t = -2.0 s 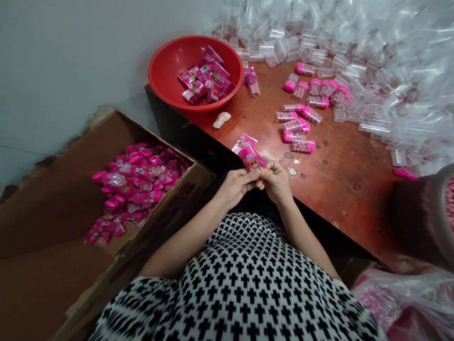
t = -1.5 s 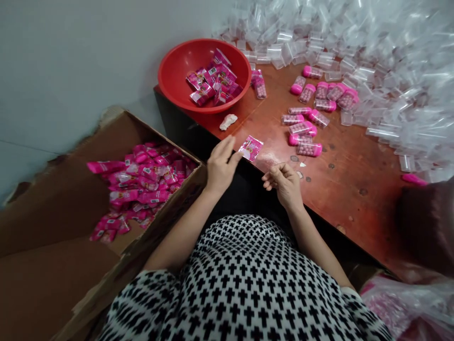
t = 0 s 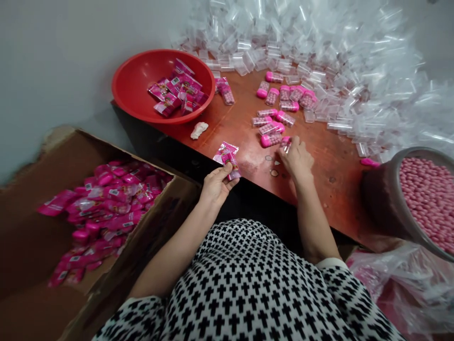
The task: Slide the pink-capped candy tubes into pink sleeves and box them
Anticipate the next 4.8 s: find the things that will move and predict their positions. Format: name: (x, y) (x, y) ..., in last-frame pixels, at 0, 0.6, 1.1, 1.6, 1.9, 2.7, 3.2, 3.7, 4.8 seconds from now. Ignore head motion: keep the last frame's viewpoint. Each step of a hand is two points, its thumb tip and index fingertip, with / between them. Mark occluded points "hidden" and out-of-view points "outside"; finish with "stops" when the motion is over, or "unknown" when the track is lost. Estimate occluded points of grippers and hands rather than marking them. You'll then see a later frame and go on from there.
pink-capped candy tube: (287, 145) (246, 178) (244, 174) (245, 173) (246, 175) (242, 177) (241, 177) (231, 180) hidden
pink printed sleeve: (231, 166) (231, 163) (231, 153) (238, 153) (238, 155) (233, 161) (235, 166) (226, 172) hidden
left hand: (233, 162)/(231, 168) (227, 153)/(230, 160) (232, 155)/(235, 161) (247, 164)/(244, 170) (248, 166)/(245, 173) (242, 170)/(243, 179) (246, 176)/(245, 185) (240, 184)/(240, 192) (225, 152)/(230, 150)
right hand: (280, 146)/(290, 142) (244, 188)/(250, 180) (244, 182)/(248, 181) (245, 181)/(249, 183) (247, 181)/(250, 185) (243, 183)/(248, 187) (242, 185)/(245, 189) (236, 184)/(243, 186) (240, 162)/(243, 160)

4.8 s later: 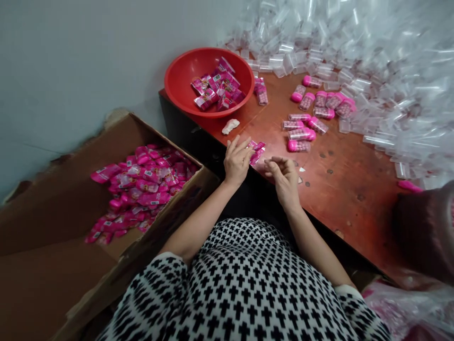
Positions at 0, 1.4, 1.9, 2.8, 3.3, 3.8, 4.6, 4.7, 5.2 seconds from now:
pink-capped candy tube: (299, 134) (306, 134) (269, 178) (269, 174) (272, 173) (270, 170) hidden hidden hidden
pink printed sleeve: (256, 151) (253, 164) (251, 158) (260, 151) (266, 150) (265, 156) hidden hidden hidden
left hand: (254, 151)/(258, 149) (254, 156)/(253, 160) (251, 153)/(252, 156) (267, 154)/(264, 159) (274, 161)/(267, 167) (273, 166)/(269, 170) (252, 158)/(247, 146) (254, 157)/(251, 147) (251, 148)/(253, 150)
right hand: (269, 163)/(272, 160) (297, 135)/(306, 131) (272, 177)/(277, 168) (270, 176)/(277, 169) (271, 177)/(280, 169) (274, 174)/(281, 168) (269, 172)/(270, 174) (269, 172)/(270, 175) (269, 165)/(270, 168)

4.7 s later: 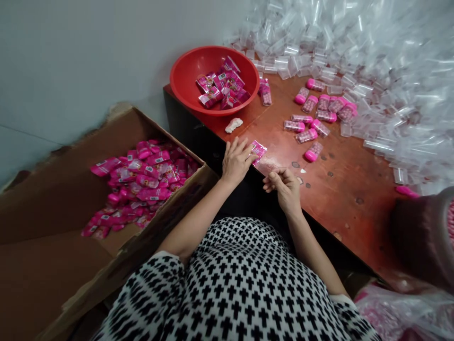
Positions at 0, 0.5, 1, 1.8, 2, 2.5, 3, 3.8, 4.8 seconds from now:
pink-capped candy tube: (313, 152) (313, 152) (313, 152) (309, 162) (279, 179) (275, 176) (278, 174) (275, 173) hidden
pink printed sleeve: (258, 151) (259, 151) (269, 166) (261, 160) (261, 158) (271, 152) (277, 150) (272, 155) hidden
left hand: (257, 156)/(254, 146) (254, 148)/(256, 149) (270, 165)/(267, 163) (260, 152)/(259, 155) (260, 151)/(260, 155) (274, 154)/(270, 162) (281, 163)/(275, 172) (279, 167)/(276, 170) (255, 154)/(256, 149)
right hand: (272, 172)/(272, 175) (272, 165)/(272, 168) (276, 164)/(282, 153) (306, 163)/(303, 164) (278, 179)/(275, 180) (273, 176)/(270, 179) (277, 176)/(272, 179) (279, 179)/(282, 172) (275, 172)/(275, 176)

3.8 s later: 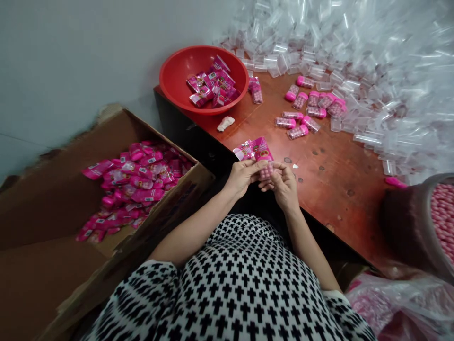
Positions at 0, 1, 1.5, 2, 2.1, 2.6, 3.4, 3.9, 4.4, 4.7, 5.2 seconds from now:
pink-capped candy tube: (298, 132) (298, 132) (298, 132) (298, 132) (298, 132) (298, 132) (302, 125) (264, 167) stops
pink printed sleeve: hidden (249, 151) (258, 152) (261, 161) (261, 160) (250, 155) (243, 157) (245, 150) (250, 150) (255, 152) (261, 144)
left hand: (268, 162)/(266, 166) (247, 152)/(248, 146) (253, 152)/(257, 152) (264, 164)/(256, 166) (264, 162)/(257, 166) (254, 147)/(247, 155) (244, 149)/(239, 157) (242, 146)/(243, 148) (249, 145)/(249, 149) (253, 146)/(253, 150) (267, 150)/(263, 156)
right hand: (269, 174)/(273, 168) (266, 167)/(267, 172) (261, 154)/(269, 148) (273, 147)/(274, 146) (287, 132)/(292, 136) (271, 137)/(278, 132) (294, 129)/(304, 133) (264, 172)/(269, 170) stops

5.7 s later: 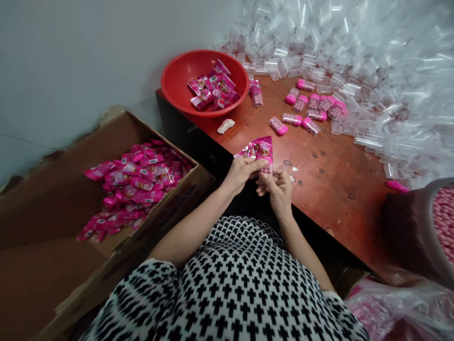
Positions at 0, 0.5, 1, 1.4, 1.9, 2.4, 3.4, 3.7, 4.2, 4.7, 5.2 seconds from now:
pink printed sleeve: (263, 150) (262, 155) (227, 149) hidden hidden hidden hidden hidden hidden hidden hidden
pink-capped candy tube: (277, 126) (277, 126) (277, 126) (277, 126) (277, 126) (277, 126) (276, 133) (270, 154) (263, 166) stops
pink printed sleeve: hidden hidden (254, 153) (254, 153) (254, 153) (255, 150) (242, 157) (242, 150) (255, 146) (261, 142) (258, 145)
left hand: (268, 161)/(265, 168) (269, 165)/(266, 173) (229, 163)/(237, 165) (222, 129)/(219, 127) (236, 134)/(233, 127) (255, 156)/(256, 153) (245, 153)/(243, 158) (243, 148)/(243, 151) (258, 150)/(256, 154) (268, 155)/(262, 164) (270, 156)/(264, 164)
right hand: (264, 174)/(269, 174) (268, 173)/(271, 171) (262, 171)/(265, 173) (262, 170)/(262, 177) (269, 173)/(267, 178) (270, 160)/(272, 160) (282, 129)/(279, 127) (272, 158)/(278, 160) (264, 173)/(268, 174) stops

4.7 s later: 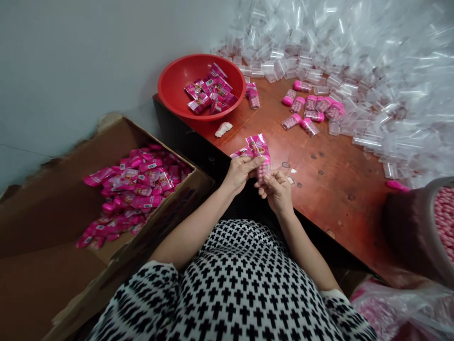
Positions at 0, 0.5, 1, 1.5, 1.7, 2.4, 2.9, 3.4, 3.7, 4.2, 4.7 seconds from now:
pink-capped candy tube: (264, 169) (262, 169) (263, 168) (264, 170) (262, 170) (256, 174) (252, 174) hidden hidden hidden hidden
pink printed sleeve: (258, 146) (256, 149) (260, 150) (261, 153) (259, 153) (252, 159) (247, 164) hidden hidden hidden hidden
pink printed sleeve: hidden hidden hidden hidden hidden hidden hidden (243, 157) (247, 155) (254, 152) (234, 154)
left hand: (266, 159)/(260, 167) (268, 159)/(263, 168) (262, 159)/(261, 165) (256, 163)/(259, 166) (257, 163)/(259, 166) (259, 166)/(258, 174) (255, 171)/(254, 180) (192, 157)/(203, 149) (247, 157)/(247, 152) (249, 153)/(252, 148) (233, 152)/(233, 157)
right hand: (264, 175)/(267, 177) (260, 175)/(266, 177) (263, 174)/(268, 175) (266, 175)/(267, 178) (265, 175)/(266, 178) (257, 180)/(263, 180) (260, 179)/(262, 178) (256, 172)/(257, 176) (257, 174)/(258, 180) (256, 153)/(263, 147) (245, 148)/(254, 142)

